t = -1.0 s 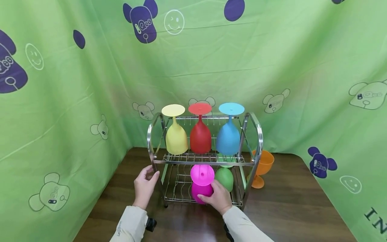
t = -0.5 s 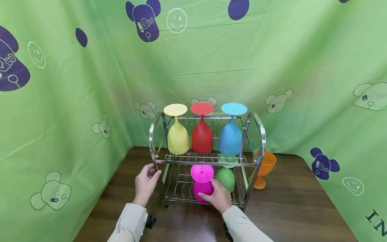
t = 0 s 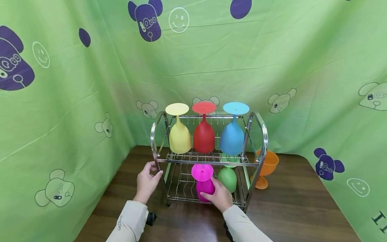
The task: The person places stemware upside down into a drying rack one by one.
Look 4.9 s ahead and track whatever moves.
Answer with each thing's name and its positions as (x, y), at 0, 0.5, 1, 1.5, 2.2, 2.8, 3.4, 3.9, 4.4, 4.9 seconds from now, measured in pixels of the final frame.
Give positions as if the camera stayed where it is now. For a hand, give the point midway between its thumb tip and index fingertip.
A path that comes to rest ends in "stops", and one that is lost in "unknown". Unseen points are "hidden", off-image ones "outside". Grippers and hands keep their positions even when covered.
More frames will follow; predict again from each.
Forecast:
orange plastic goblet: (266, 168) (266, 168) (266, 168) (266, 168) (266, 168) (266, 168) (266, 168) (267, 167) (269, 185) (272, 193)
right hand: (215, 185) (215, 180) (215, 176) (217, 178) (248, 202) (276, 180) (283, 164) (277, 168) (283, 185) (289, 189)

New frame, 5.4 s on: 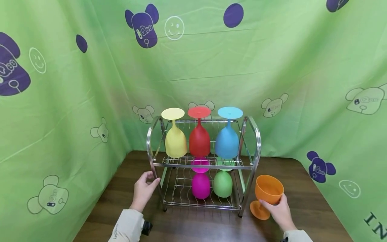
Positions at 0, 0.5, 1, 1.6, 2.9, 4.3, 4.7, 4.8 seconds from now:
orange plastic goblet: (267, 195) (270, 191) (269, 198) (248, 204) (226, 204) (234, 196) (236, 201) (235, 201)
left hand: (167, 177) (165, 179) (171, 183) (207, 193) (223, 205) (220, 196) (223, 199) (224, 201)
right hand: (278, 195) (282, 191) (282, 200) (262, 206) (232, 206) (241, 204) (244, 199) (243, 199)

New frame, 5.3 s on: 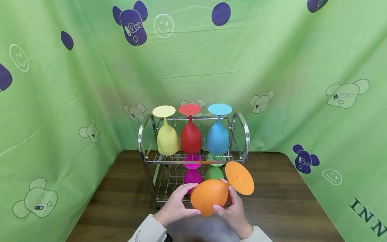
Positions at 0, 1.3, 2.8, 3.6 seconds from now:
orange plastic goblet: (218, 192) (194, 192) (174, 182) hidden
left hand: (211, 198) (157, 169) (159, 170) unknown
right hand: (225, 192) (202, 192) (184, 181) unknown

